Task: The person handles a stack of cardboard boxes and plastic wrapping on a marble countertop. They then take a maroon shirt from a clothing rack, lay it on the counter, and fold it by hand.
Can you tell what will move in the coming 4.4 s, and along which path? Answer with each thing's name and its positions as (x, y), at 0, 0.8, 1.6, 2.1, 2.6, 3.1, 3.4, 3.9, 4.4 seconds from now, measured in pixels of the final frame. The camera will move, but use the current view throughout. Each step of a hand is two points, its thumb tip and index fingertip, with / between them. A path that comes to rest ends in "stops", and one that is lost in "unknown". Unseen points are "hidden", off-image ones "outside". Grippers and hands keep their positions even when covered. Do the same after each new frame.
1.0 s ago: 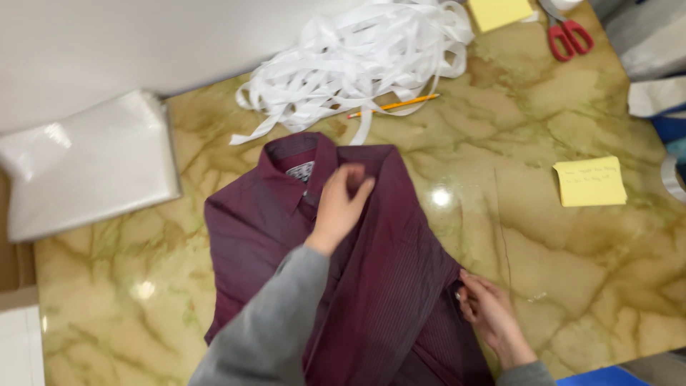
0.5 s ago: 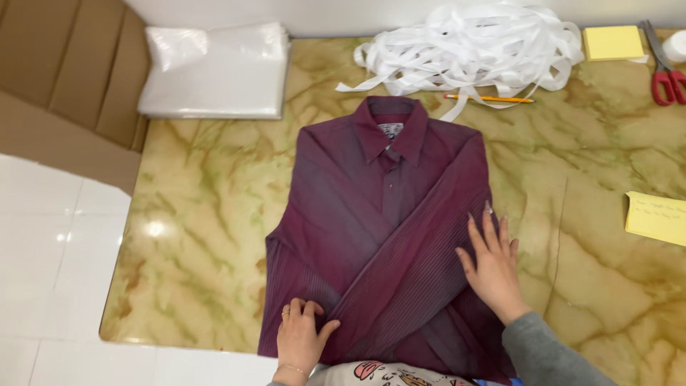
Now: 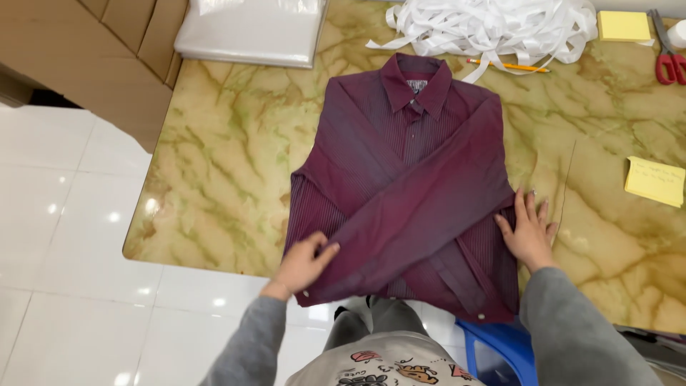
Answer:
maroon button-up shirt: (405, 198) (407, 200) (425, 154) (415, 149) (411, 230) (409, 232) (406, 231) (410, 221) (411, 214)
left hand: (337, 249)/(326, 251) (310, 183)/(287, 172) (335, 36)/(333, 36) (309, 80)/(303, 73) (304, 238)/(305, 229) (309, 228)/(302, 227) (311, 187)/(297, 188) (307, 133)/(306, 146) (303, 137)/(304, 148)
right hand: (496, 215)/(519, 186) (526, 156)/(527, 154) (528, 52)/(535, 39) (568, 75)/(574, 52) (531, 252)/(541, 239) (518, 248)/(527, 252) (529, 190)/(522, 196) (510, 158)/(511, 160) (528, 160)/(530, 162)

